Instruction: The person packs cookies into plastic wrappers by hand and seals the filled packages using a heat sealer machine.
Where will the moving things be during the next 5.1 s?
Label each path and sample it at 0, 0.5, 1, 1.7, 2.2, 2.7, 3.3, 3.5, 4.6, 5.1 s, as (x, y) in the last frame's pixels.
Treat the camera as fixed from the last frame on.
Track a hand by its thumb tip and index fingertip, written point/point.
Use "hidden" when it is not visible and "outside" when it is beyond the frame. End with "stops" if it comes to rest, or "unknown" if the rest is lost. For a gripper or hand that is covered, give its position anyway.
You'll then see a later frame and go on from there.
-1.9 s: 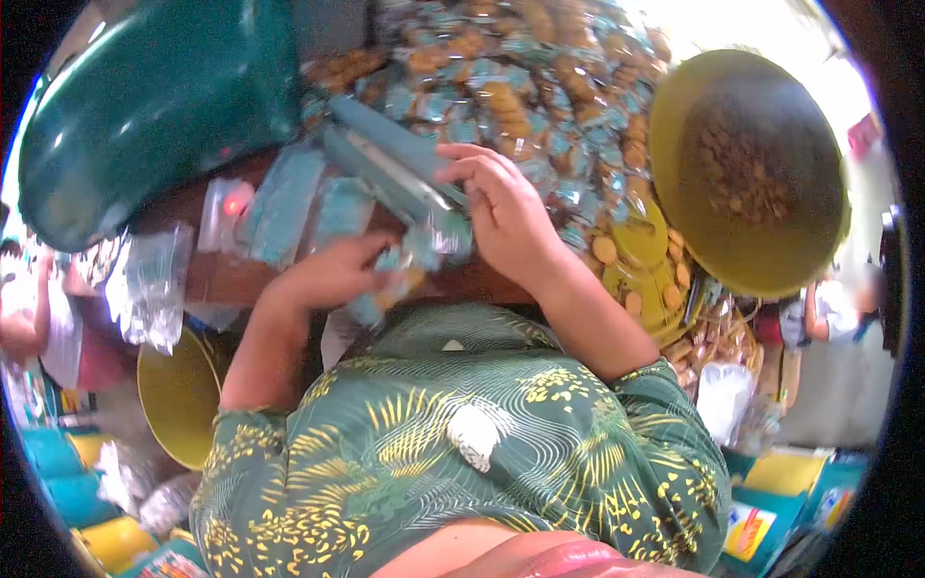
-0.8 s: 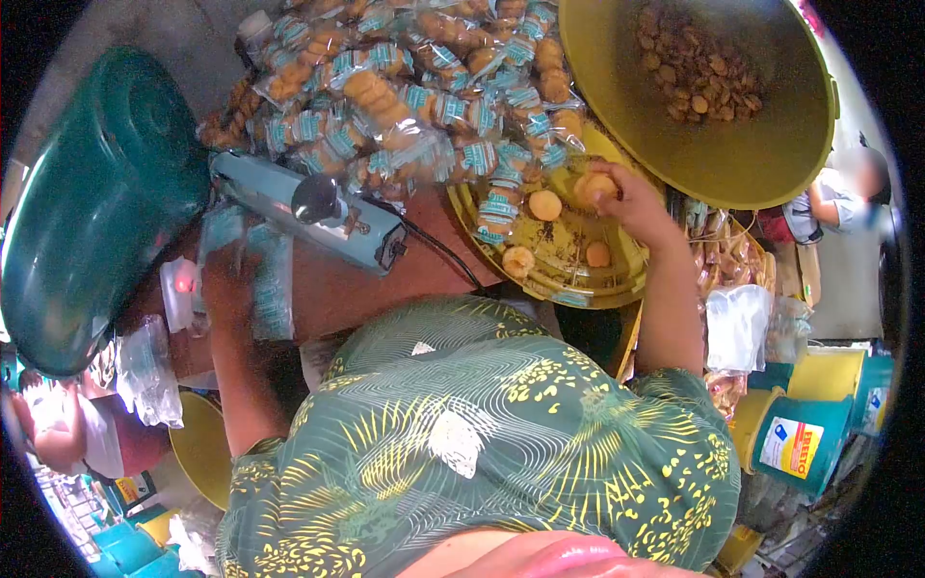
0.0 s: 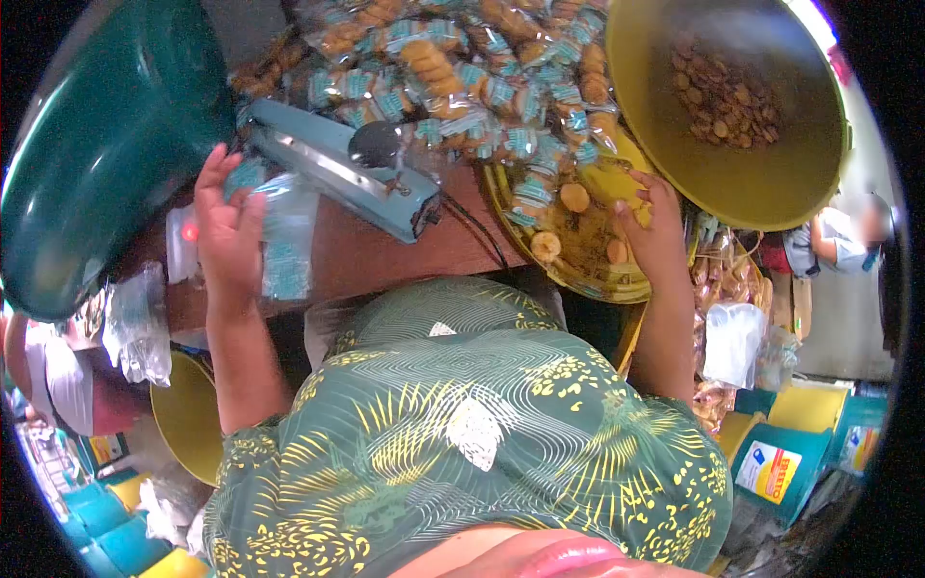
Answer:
clear wrapper with teal print: hidden (468, 251) (489, 272) (507, 269) (493, 251) (505, 261) (493, 261) (493, 258) (505, 255) (493, 255)
small stack of round cookies: (636, 211) (620, 222) (620, 222) (620, 222) (614, 209) (574, 229) (535, 232) (533, 237) (527, 236) (490, 262)
left hand: (261, 195)/(224, 154) (463, 276)/(470, 203) (484, 259)/(478, 247) (498, 261)/(489, 254) (483, 244)/(490, 229) (488, 264)/(507, 226) (488, 259)/(502, 219) (484, 257)/(501, 222) (481, 264)/(495, 212) (501, 297)/(505, 229)
right hand: (620, 205)/(633, 177) (481, 259)/(489, 237) (509, 259)/(511, 233) (528, 249)/(539, 251) (595, 215)/(605, 202) (592, 235)/(591, 204) (554, 233)/(562, 215) (543, 230)/(553, 219) (539, 226)/(545, 219) (517, 225)/(522, 213)

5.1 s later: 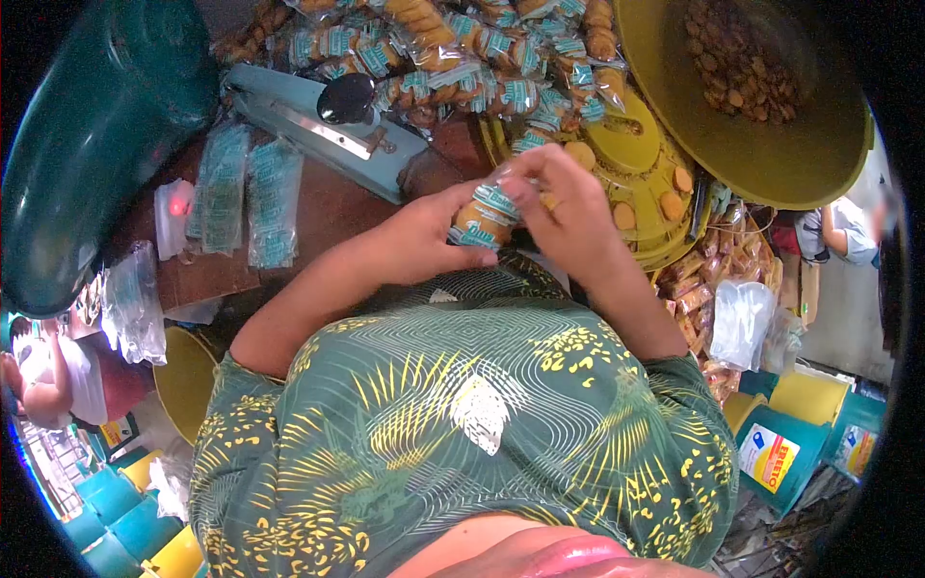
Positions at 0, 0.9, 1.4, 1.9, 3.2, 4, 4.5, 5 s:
clear wrapper with teal print: (486, 217) (485, 209) (501, 209) (525, 204) (530, 205) (535, 197) (535, 191) (520, 198)
round golden cookie: (580, 155) (559, 151) (520, 182) hidden hidden hidden hidden hidden
round golden cookie: (672, 207) (672, 207) (672, 207) (672, 207) (620, 220) hidden hidden hidden
round golden cookie: (682, 179) (682, 179) (682, 179) (682, 179) (682, 179) (682, 179) (681, 175) (559, 167)
left hand: (495, 263)/(500, 188) (484, 242)/(496, 188) (500, 248)/(508, 198) (534, 253)/(544, 193) (530, 249)/(532, 196) (546, 243)/(547, 186) (535, 240)/(542, 186) (524, 253)/(532, 189)
right hand: (511, 183)/(517, 170) (565, 168)/(564, 146) (537, 177)/(548, 167) (552, 183)/(562, 168) (622, 231)/(639, 214) (564, 180)/(579, 168) (680, 175)/(687, 171) (556, 166)/(559, 162)

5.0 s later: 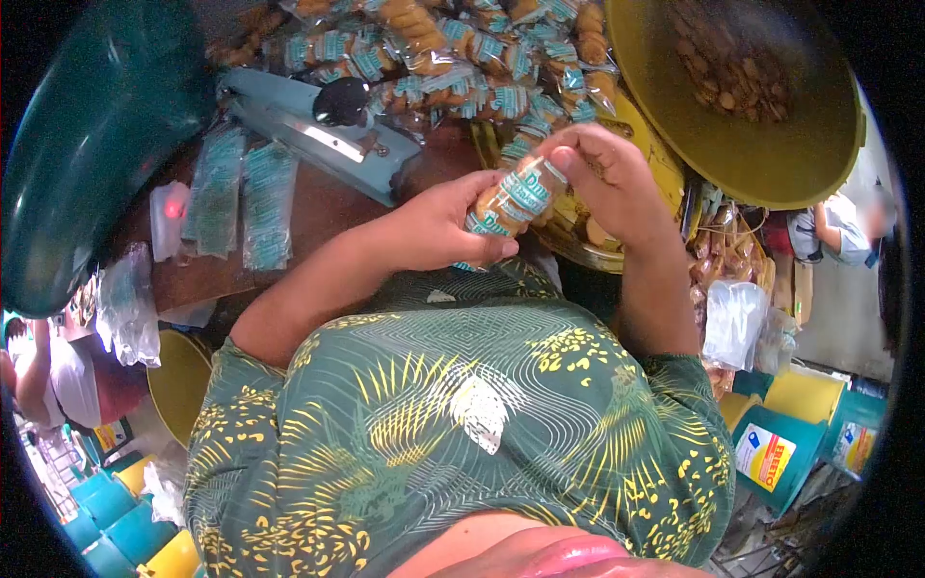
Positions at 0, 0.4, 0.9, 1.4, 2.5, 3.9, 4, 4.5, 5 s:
clear wrapper with teal print: (512, 199) (493, 182) (430, 208) (317, 180) (337, 224) hidden hidden hidden hidden
bunch of filled cookie packets: hidden hidden hidden hidden hidden (510, 152) (510, 152) (512, 152) (459, 152)
left hand: (516, 253)/(524, 191) (485, 243)/(491, 169) (305, 175)/(383, 151) (309, 186)/(313, 159) (350, 237)/(347, 195) (276, 156)/(273, 147) (275, 152)/(273, 148) (273, 160)/(273, 148) (274, 159)/(274, 149)
right hand: (547, 168)/(550, 164) (548, 131)/(562, 119) (439, 128)/(458, 41) (373, 45)/(353, 10) (375, 120)/(349, 109) (539, 221)/(535, 204) (536, 220)/(533, 202) (544, 167)/(525, 131) (499, 182)/(494, 145)

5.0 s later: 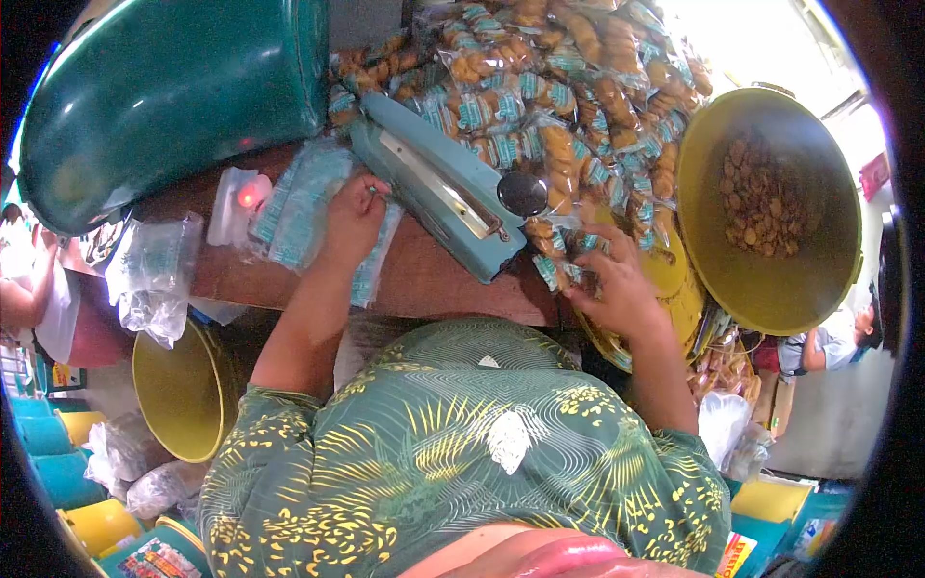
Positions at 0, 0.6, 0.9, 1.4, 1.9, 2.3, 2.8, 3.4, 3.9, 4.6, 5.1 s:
bunch of filled cookie packets: (561, 257) (547, 234) (546, 230) (552, 213) (578, 186) (526, 54) hidden hidden hidden hidden hidden
bunch of filled cookie packets: hidden hidden hidden hidden hidden (627, 217) (608, 196) (636, 217) (660, 229) (675, 247) (659, 154)
left hand: (377, 198)/(381, 189) (374, 194)/(377, 187) (373, 190)/(374, 184) (371, 197)/(373, 186) (379, 188)/(377, 183) (360, 177)/(362, 179) (359, 175)/(362, 182) (361, 181)/(363, 181) (362, 177)/(365, 179) (370, 180)/(370, 181) (359, 179)/(364, 178)
right hand: (577, 288)/(583, 257) (548, 265)/(540, 198) (548, 267)/(543, 193) (549, 258)/(546, 191) (600, 234)/(593, 159) (569, 48)/outside (608, 221)/(622, 182) (621, 247)/(651, 209) (649, 243)/(668, 218) (694, 298)/(679, 209) (655, 155)/(668, 114)

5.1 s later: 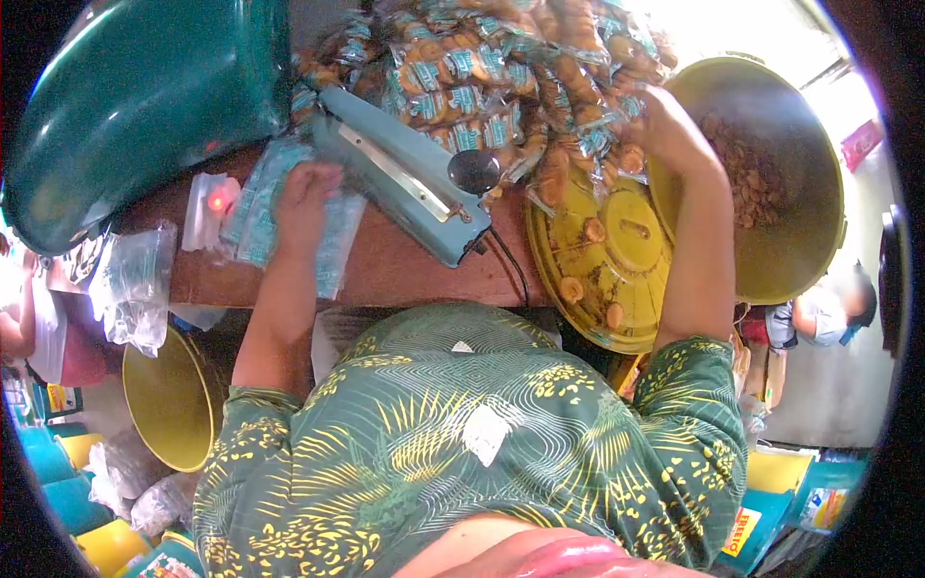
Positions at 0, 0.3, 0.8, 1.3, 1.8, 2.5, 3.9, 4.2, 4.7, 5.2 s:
pair of filled cookie packets: hidden (621, 158) (612, 147) (625, 171) (630, 216) hidden hidden hidden hidden hidden
filled cookie packet: hidden hidden hidden hidden hidden (602, 166) (581, 174) (585, 173) (610, 200) (464, 85)
right hand: (617, 126)/(629, 85) (595, 176)/(615, 142) (600, 177)/(620, 149) (646, 191)/(649, 190) (673, 213)/(680, 202) (624, 190)/(633, 161) (573, 205)/(589, 163) (582, 205)/(592, 166) (617, 232)/(602, 184) (698, 176)/(728, 120)

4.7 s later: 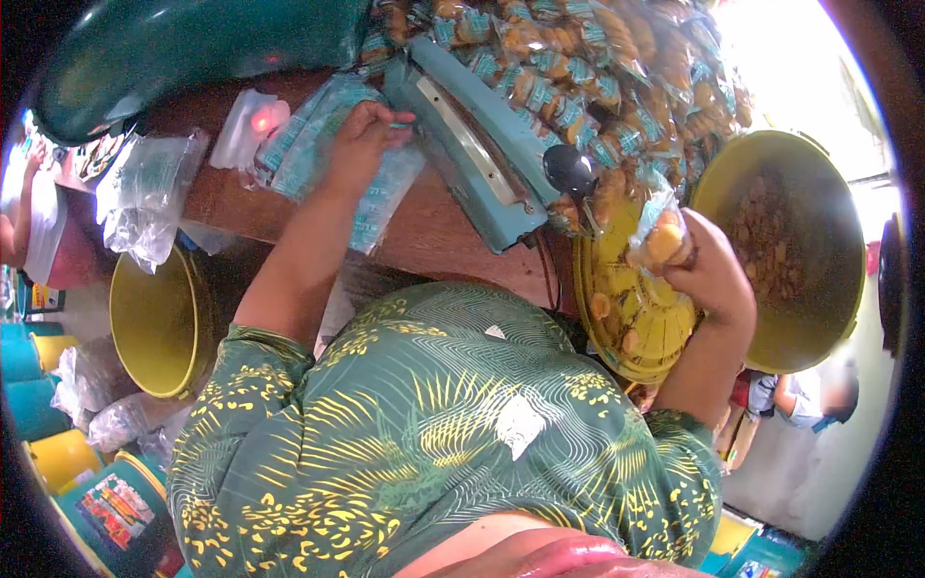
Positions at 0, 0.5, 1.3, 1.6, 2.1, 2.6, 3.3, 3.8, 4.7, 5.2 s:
filled cookie packet: (661, 231) (556, 78) stops
left hand: (387, 122)/(387, 118) (384, 118)/(385, 119) (381, 115)/(382, 113) (382, 117)/(384, 115) (386, 118)/(389, 117) (387, 117)/(387, 118) (386, 121)/(387, 118) (383, 122)/(379, 122) (289, 127)/(286, 122) (270, 132)/(267, 124)
right hand: (667, 265)/(666, 217) (782, 251)/(814, 214) unknown

